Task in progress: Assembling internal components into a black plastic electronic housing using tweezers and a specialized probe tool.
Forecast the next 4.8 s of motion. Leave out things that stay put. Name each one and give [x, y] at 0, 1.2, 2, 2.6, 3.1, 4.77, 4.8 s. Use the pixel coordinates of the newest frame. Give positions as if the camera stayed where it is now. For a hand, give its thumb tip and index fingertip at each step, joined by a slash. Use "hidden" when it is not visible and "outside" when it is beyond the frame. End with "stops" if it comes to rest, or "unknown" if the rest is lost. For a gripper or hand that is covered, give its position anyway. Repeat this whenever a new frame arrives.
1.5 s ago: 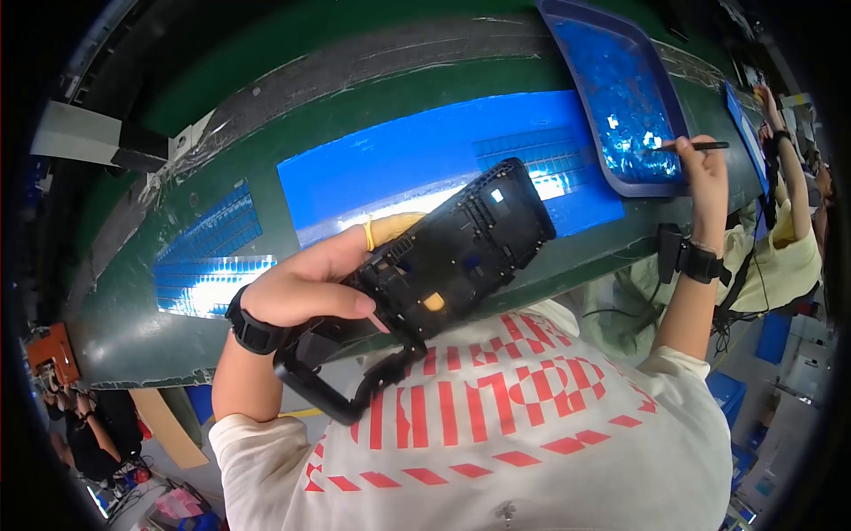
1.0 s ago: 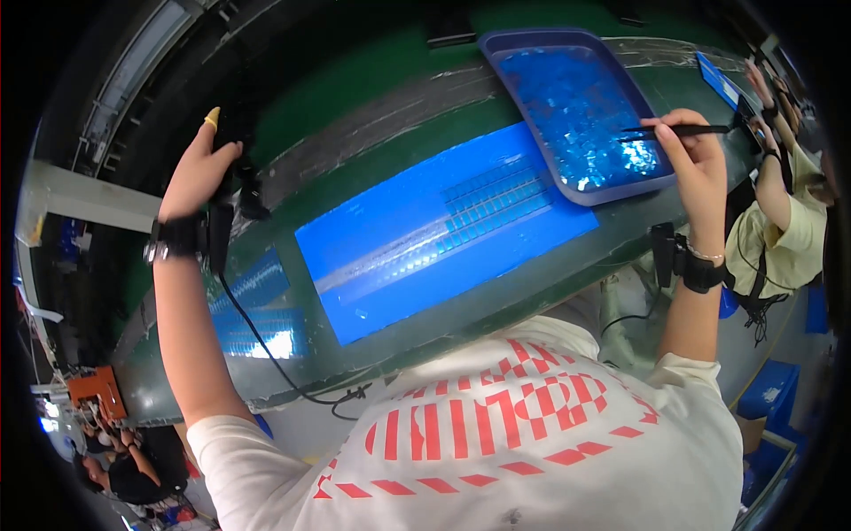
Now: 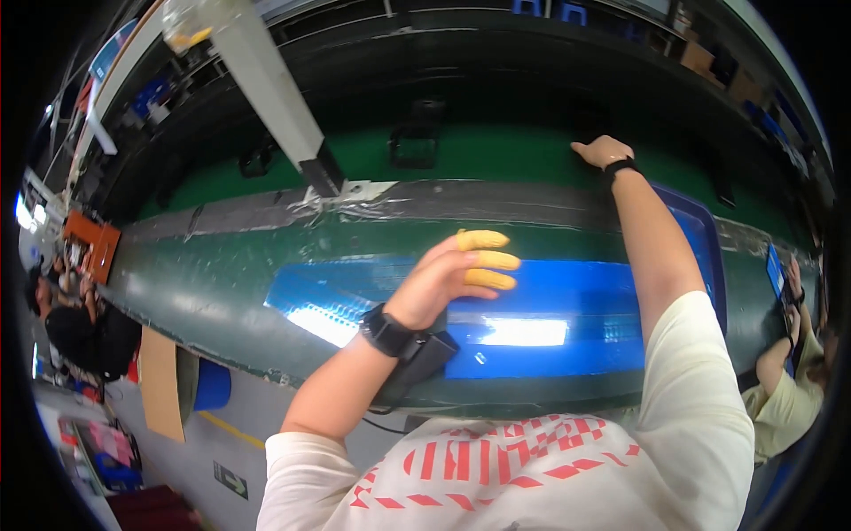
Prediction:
black plastic housing: [592, 122] [459, 247] [493, 282] [529, 298] [524, 297] [508, 353] [508, 354]
black tweezers: hidden [609, 317] [603, 299] [575, 272] [568, 274] [559, 279] [559, 279]
small blue adhesive film: hidden hidden [553, 322] [513, 307] [505, 305] [495, 329] [495, 329]
left hand: [473, 250]/[501, 242] [446, 248]/[461, 244] [471, 273]/[477, 249] [521, 349]/[518, 272] [520, 350]/[516, 276] [497, 351]/[526, 321] [497, 352]/[526, 322]
right hand: [577, 146]/[598, 152] [604, 315]/[602, 312] [600, 301]/[607, 288] [570, 272]/[582, 253] [562, 273]/[573, 255] [552, 285]/[562, 262] [551, 285]/[561, 262]

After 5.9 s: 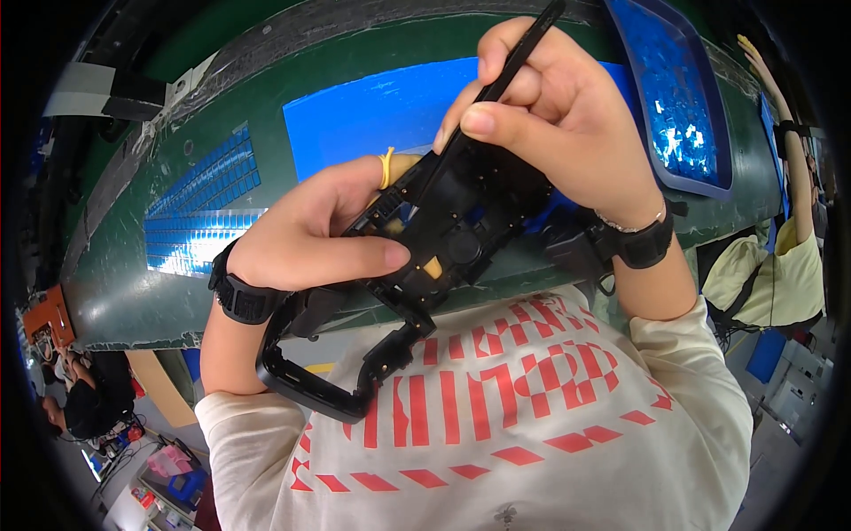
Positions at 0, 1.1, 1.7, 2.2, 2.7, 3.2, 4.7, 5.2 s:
black plastic housing: [419, 252] [352, 112] [367, 85] [370, 92] [375, 89] [408, 148] hidden outside
black tweezers: [488, 98] [728, 91] [733, 185] [721, 179] [723, 184] [721, 183] hidden hidden
small blue adhesive film: [403, 212] [670, 65] hidden hidden hidden hidden hidden hidden
left hand: [404, 255]/[453, 182] [293, 105]/[325, 102] [303, 73]/[329, 78] [301, 74]/[331, 77] [308, 75]/[334, 72] [329, 154]/[363, 91] unknown
right hand: [474, 121]/[483, 77] [738, 93]/[745, 95] [737, 185]/[736, 188] [728, 179]/[729, 183] stops

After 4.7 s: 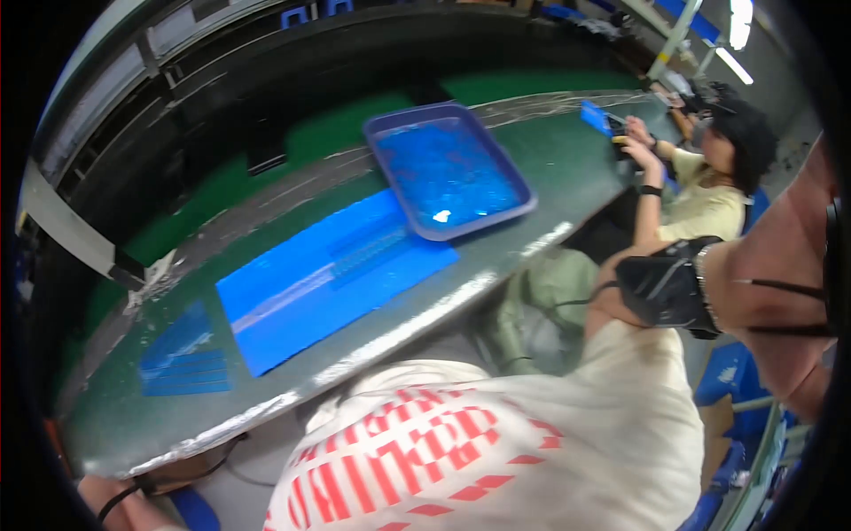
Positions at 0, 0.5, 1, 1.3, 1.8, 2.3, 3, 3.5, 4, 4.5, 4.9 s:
black plastic housing: [266, 146] [266, 146] [266, 146] [266, 146] [266, 146] [266, 146] [207, 127] [212, 242] [261, 286] [269, 287] [275, 289]
black tweezers: [785, 308] hidden [779, 336] [571, 280] [370, 237] [393, 204] [387, 189] [373, 181] [413, 251] [383, 246] [375, 244]

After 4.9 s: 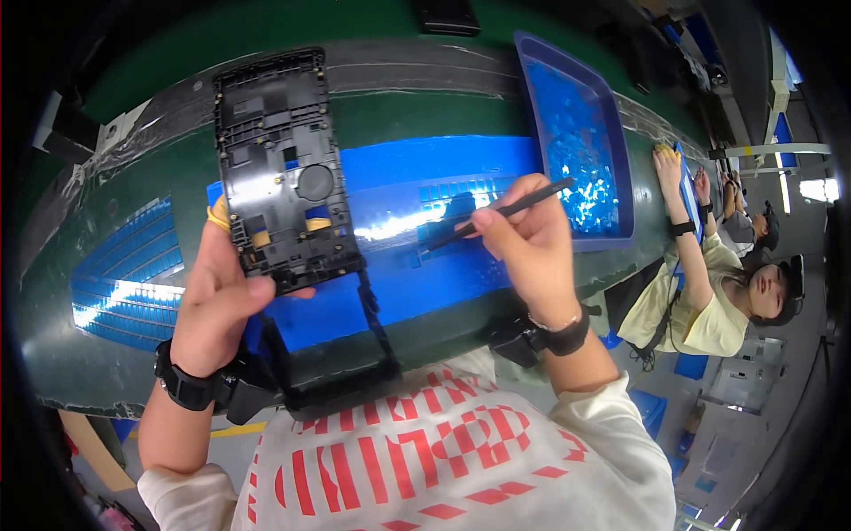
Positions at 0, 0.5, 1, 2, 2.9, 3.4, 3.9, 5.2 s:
black plastic housing: [299, 219] [334, 223] [337, 222] [335, 225] [246, 226] [323, 307] [342, 351] [328, 296]
black tweezers: [499, 215] [387, 172] [383, 168] [387, 173] [384, 155] [418, 158] [342, 217] [651, 165]
small blue adhesive film: [414, 258] [278, 266] [277, 255] hidden hidden hidden [305, 311] hidden
left hand: [264, 271]/[261, 183] [328, 319]/[290, 183] [331, 316]/[292, 179] [285, 253]/[295, 188] [211, 207]/[245, 190] [261, 333]/[326, 231] [271, 381]/[328, 295] [251, 379]/[323, 232]
right hand: [482, 218]/[509, 201] [354, 174]/[405, 127] [352, 168]/[404, 126] [349, 185]/[403, 146] [391, 136]/[396, 143] [425, 126]/[442, 88] [323, 228]/[352, 164] [666, 151]/[669, 144]

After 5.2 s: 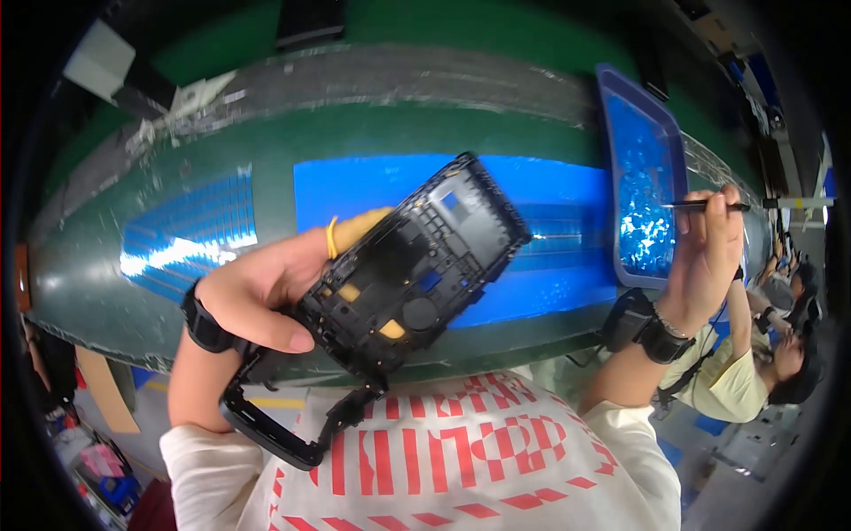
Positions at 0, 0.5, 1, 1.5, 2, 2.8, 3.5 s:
black plastic housing: [386, 292] [250, 117] [318, 7] [363, 21] stops
black plastic housing: [310, 20] [310, 20] [310, 20] [310, 20] [310, 20] [310, 20] [197, 46]
black tweezers: [705, 206] [703, 266] [753, 331] [770, 479] hidden hidden hidden
left hand: [308, 347]/[400, 227] [201, 158]/[227, 69] outside unknown
right hand: [719, 193]/[722, 187] [698, 259]/[701, 257] [766, 330]/[746, 324] [760, 482]/[757, 469] unknown

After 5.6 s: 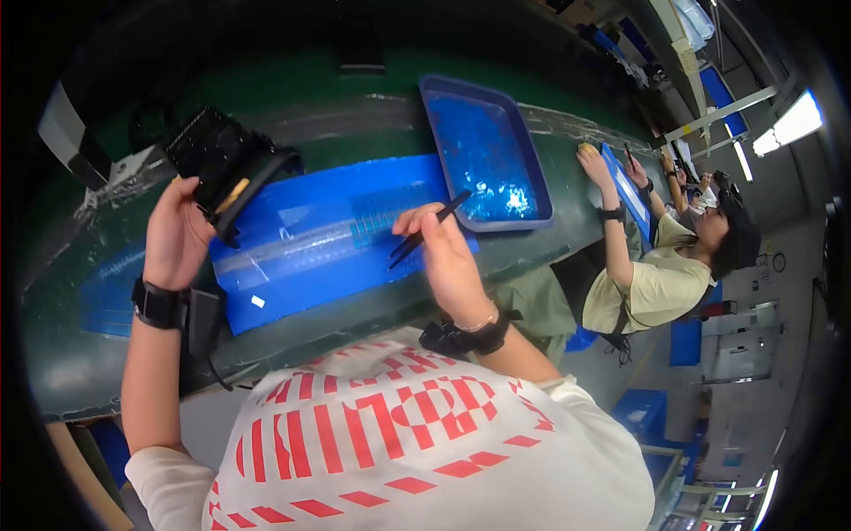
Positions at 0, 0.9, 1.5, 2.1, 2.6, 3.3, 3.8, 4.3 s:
black plastic housing: [229, 170] [220, 237] [239, 203] [233, 194] [230, 194] [244, 220] [239, 285] [250, 289]
black tweezers: [428, 230] [414, 202] [275, 142] [267, 158] [264, 161] [285, 140] [269, 188] [261, 194]
small blue adhesive film: hidden hidden [221, 206] [219, 216] [218, 218] [221, 241] [224, 258] [239, 264]
left hand: [194, 175]/[214, 166] [189, 196]/[203, 195] [235, 230]/[206, 165] [247, 251]/[209, 161] [246, 255]/[209, 159] [219, 214]/[227, 171] [220, 281]/[268, 230] [228, 295]/[267, 250]
right hand: [428, 217]/[417, 229] [404, 204]/[420, 189] [269, 138]/[285, 117] [262, 150]/[277, 130] [259, 153]/[275, 133] [286, 126]/[298, 112] [258, 178]/[273, 143] [254, 201]/[264, 167]

